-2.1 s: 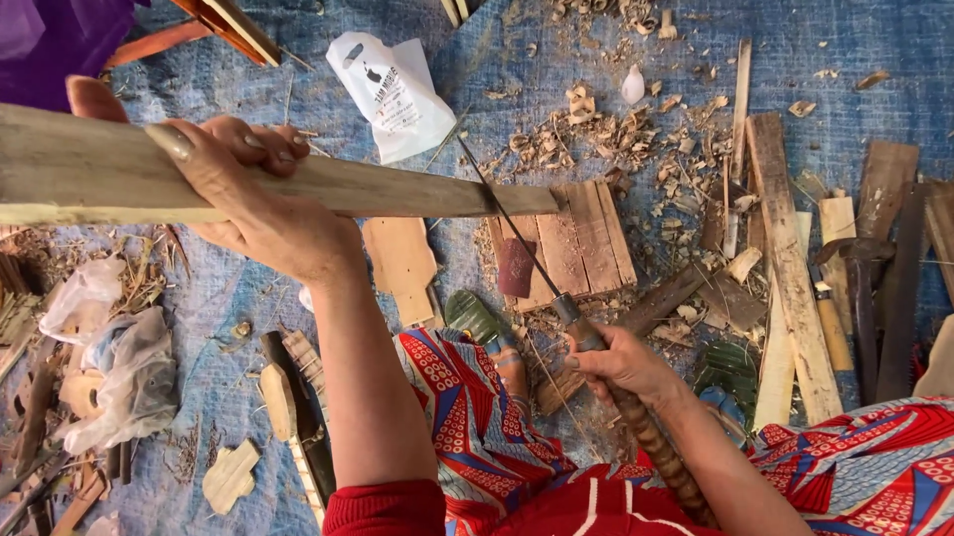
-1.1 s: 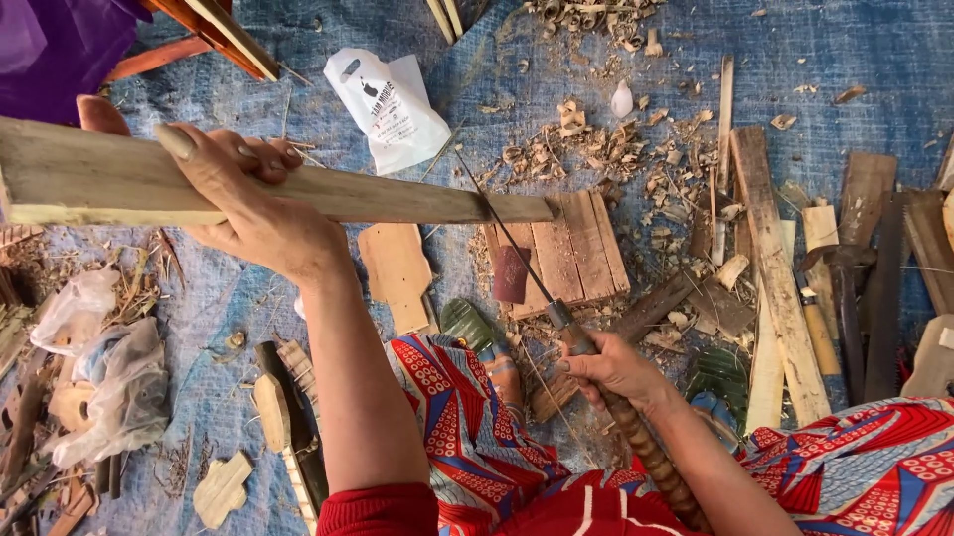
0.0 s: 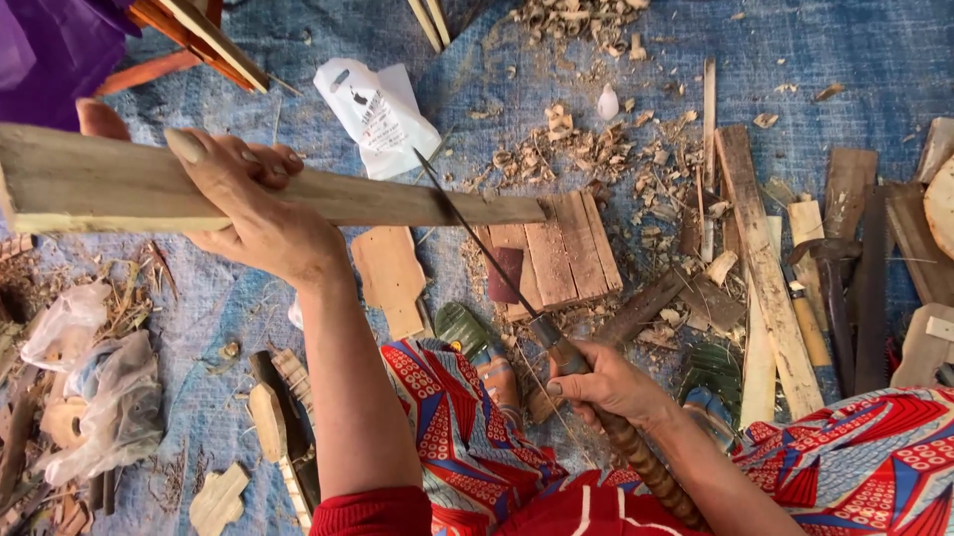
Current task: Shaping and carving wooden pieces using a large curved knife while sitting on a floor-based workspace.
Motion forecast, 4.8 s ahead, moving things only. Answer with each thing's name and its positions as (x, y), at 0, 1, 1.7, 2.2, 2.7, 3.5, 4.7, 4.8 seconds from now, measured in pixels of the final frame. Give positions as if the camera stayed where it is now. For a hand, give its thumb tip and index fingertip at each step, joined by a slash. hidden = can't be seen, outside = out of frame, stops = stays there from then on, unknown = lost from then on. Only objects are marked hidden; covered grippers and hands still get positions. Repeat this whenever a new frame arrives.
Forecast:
long pale wooden plank: (306, 195) (317, 198) (315, 205) (289, 230) (322, 214) (319, 197) (315, 188) (316, 187)
large curved knife with ridged wooden handle: (566, 357) (578, 349) (591, 345) (654, 331) (614, 338) (578, 360) (573, 362) (585, 348)
left hand: (185, 139)/(129, 106) (203, 144)/(246, 151) (205, 147)/(149, 114) (156, 199)/(87, 175) (233, 178)/(281, 193) (197, 149)/(245, 173) (196, 137)/(249, 166) (202, 137)/(251, 160)
right hand: (556, 390)/(556, 380) (561, 377)/(566, 372) (579, 361)/(581, 359) (635, 343)/(639, 345) (600, 354)/(603, 352) (566, 391)/(565, 384) (561, 401)/(563, 390) (570, 372)/(574, 370)

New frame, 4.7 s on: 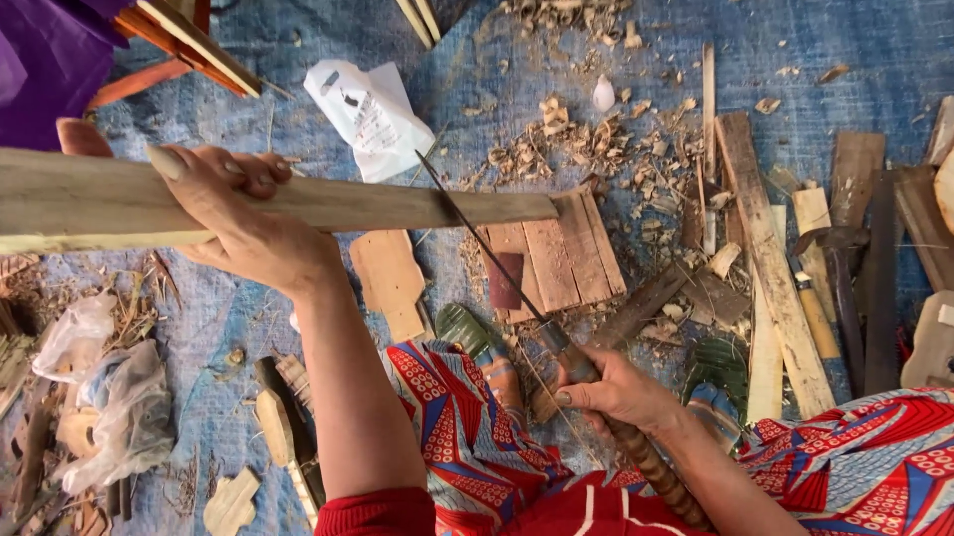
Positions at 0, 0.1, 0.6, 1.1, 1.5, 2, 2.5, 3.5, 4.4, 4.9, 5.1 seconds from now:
large curved knife with ridged wooden handle: (572, 359) (585, 344) (581, 346) (584, 347) (584, 347) (582, 348) (583, 350) (577, 361) (579, 355) (588, 345) (593, 342)
left hand: (166, 159)/(226, 183) (171, 158)/(228, 177) (163, 160)/(223, 179) (160, 167)/(219, 189) (160, 168)/(219, 182) (162, 170)/(218, 187) (163, 167)/(82, 149) (177, 154)/(97, 132) (179, 150)/(115, 119) (158, 155)/(213, 178) (180, 165)/(98, 148)
right hand: (562, 399)/(564, 387) (570, 369)/(574, 367) (569, 373)/(571, 370) (569, 368)/(572, 362) (570, 371)/(573, 368) (566, 371)/(570, 369) (568, 378)/(575, 371) (568, 395)/(569, 388) (567, 390)/(570, 382) (571, 374)/(578, 368) (572, 365)/(582, 362)

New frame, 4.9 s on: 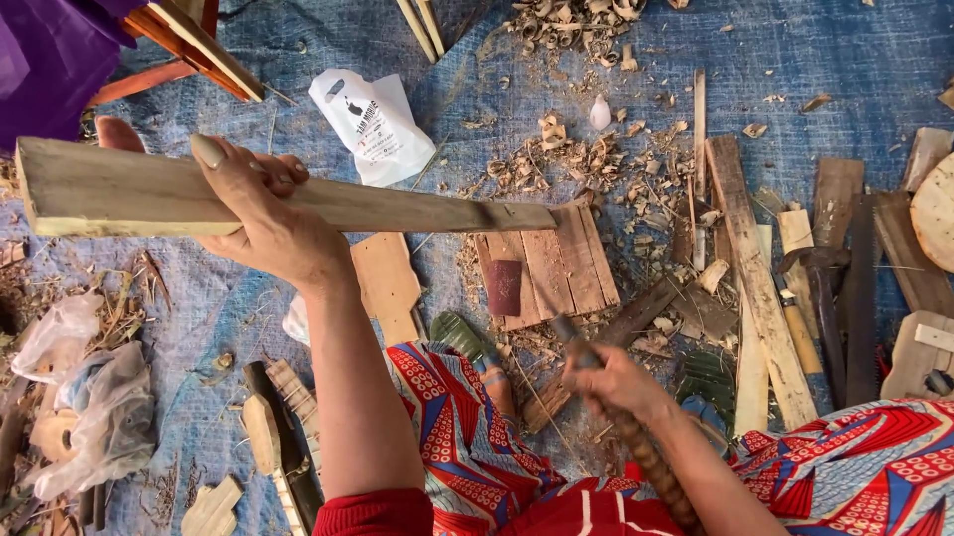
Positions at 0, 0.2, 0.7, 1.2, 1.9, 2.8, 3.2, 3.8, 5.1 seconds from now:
long pale wooden plank: (313, 203) (315, 212) (312, 216) (314, 213) (290, 195) (308, 208) (308, 206) (296, 201) (303, 215)
large curved knife with ridged wooden handle: (583, 353) (588, 351) (587, 352) (589, 347) (573, 356) (575, 360) (574, 357) (570, 370) (581, 354)
left hand: (197, 143)/(243, 168) (206, 157)/(127, 139) (194, 153)/(245, 184) (208, 163)/(125, 148) (276, 152)/(306, 159) (257, 159)/(299, 170) (258, 157)/(296, 171) (268, 152)/(298, 163) (264, 161)/(290, 169)
right hand: (566, 381)/(573, 375) (567, 373)/(576, 371) (566, 374)/(575, 370) (569, 364)/(575, 363) (554, 384)/(567, 380) (552, 389)/(566, 388) (555, 384)/(566, 381) (547, 403)/(559, 395) (559, 379)/(570, 377)

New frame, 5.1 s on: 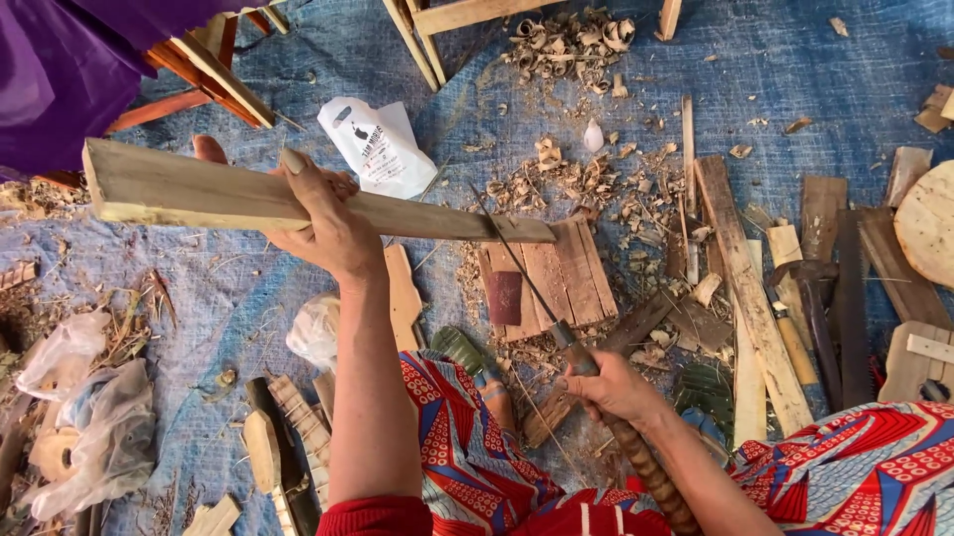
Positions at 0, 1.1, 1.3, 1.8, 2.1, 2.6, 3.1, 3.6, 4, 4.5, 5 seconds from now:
long pale wooden plank: (320, 208) (308, 196) (310, 200) (314, 200) (315, 197) (303, 196) (301, 197) (302, 202) (294, 184) (253, 196) (266, 203)
large curved knife with ridged wooden handle: (581, 359) (579, 365) (596, 351) (584, 361) (593, 353) (580, 358) (582, 353) (592, 347) (600, 347) (655, 333) (678, 358)
left hand: (287, 156)/(309, 166) (298, 154)/(314, 159) (294, 155)/(313, 162) (282, 151)/(314, 165) (288, 147)/(325, 165) (288, 147)/(312, 161) (292, 157)/(302, 157) (298, 163)/(299, 161) (317, 162)/(299, 135) (261, 174)/(260, 152) (266, 178)/(264, 143)
right hand: (559, 383)/(571, 381) (558, 394)/(569, 390) (572, 371)/(582, 374) (560, 382)/(572, 384) (572, 372)/(578, 372) (560, 385)/(568, 382) (568, 379)/(573, 376) (571, 372)/(584, 373) (581, 365)/(592, 368) (636, 349)/(653, 354) (649, 338)/(666, 313)

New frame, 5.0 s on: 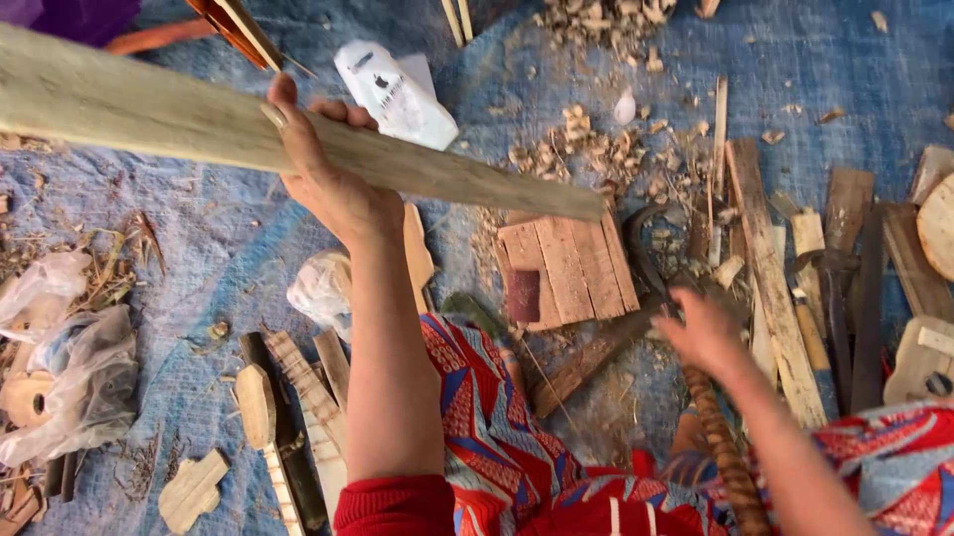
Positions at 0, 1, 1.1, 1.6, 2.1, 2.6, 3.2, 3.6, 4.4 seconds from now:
long pale wooden plank: (283, 143) (272, 135) (272, 132) (287, 133) (301, 127) (300, 131) (374, 92) (382, 93) (512, 121)
large curved knife with ridged wooden handle: (686, 342) (697, 318) stops
square slatted wooden block: (571, 270) (573, 250) (572, 248) (588, 234) stops
left hand: (287, 113)/(283, 75) (210, 99)/(208, 58) (213, 97)/(210, 54) (225, 100)/(229, 60) (234, 100)/(248, 85) (223, 98)/(234, 64) (262, 67)/(282, 18) (284, 64)/(317, 17) (349, 65)/(396, 41)
right hand: (656, 322)/(674, 298) (604, 293)/(600, 293) (602, 293)/(597, 291) (613, 270)/(607, 278) (612, 259)/(601, 270) (541, 348)/(510, 337) unknown

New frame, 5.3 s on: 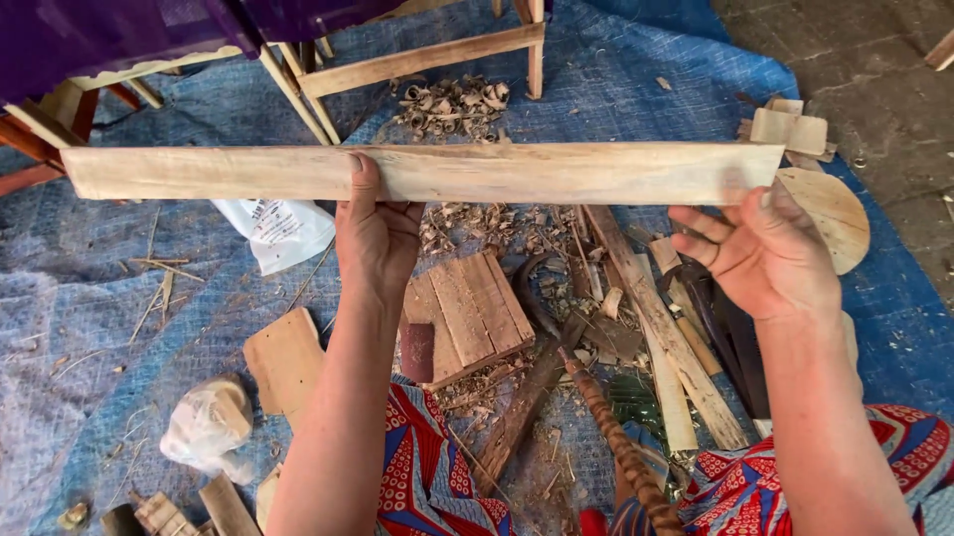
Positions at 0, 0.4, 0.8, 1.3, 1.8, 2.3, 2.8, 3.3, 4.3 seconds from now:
long pale wooden plank: (425, 173) (596, 168) (581, 210) (481, 184) (436, 189) (430, 198) (449, 226) (454, 235) (468, 224)
large curved knife with ridged wooden handle: (578, 375) (578, 375) (578, 375) (579, 378) (590, 385) (620, 373) (568, 351) (515, 368) (514, 370)
left hand: (350, 162)/(370, 167) (501, 213)/(488, 221) (573, 236)/(559, 159) (491, 169)/(485, 154) (378, 147)/(351, 126) (359, 159)/(343, 150) (315, 178)/(289, 153) (312, 206)/(288, 176) (336, 184)/(320, 170)
right hand: (760, 199)/(739, 191) (803, 193)/(814, 157) (616, 229)/(606, 204) (562, 341)/(580, 312) (571, 377)/(577, 377) (602, 362)/(602, 355) (550, 365)/(556, 365) (510, 394)/(507, 387) (499, 393)/(504, 387)

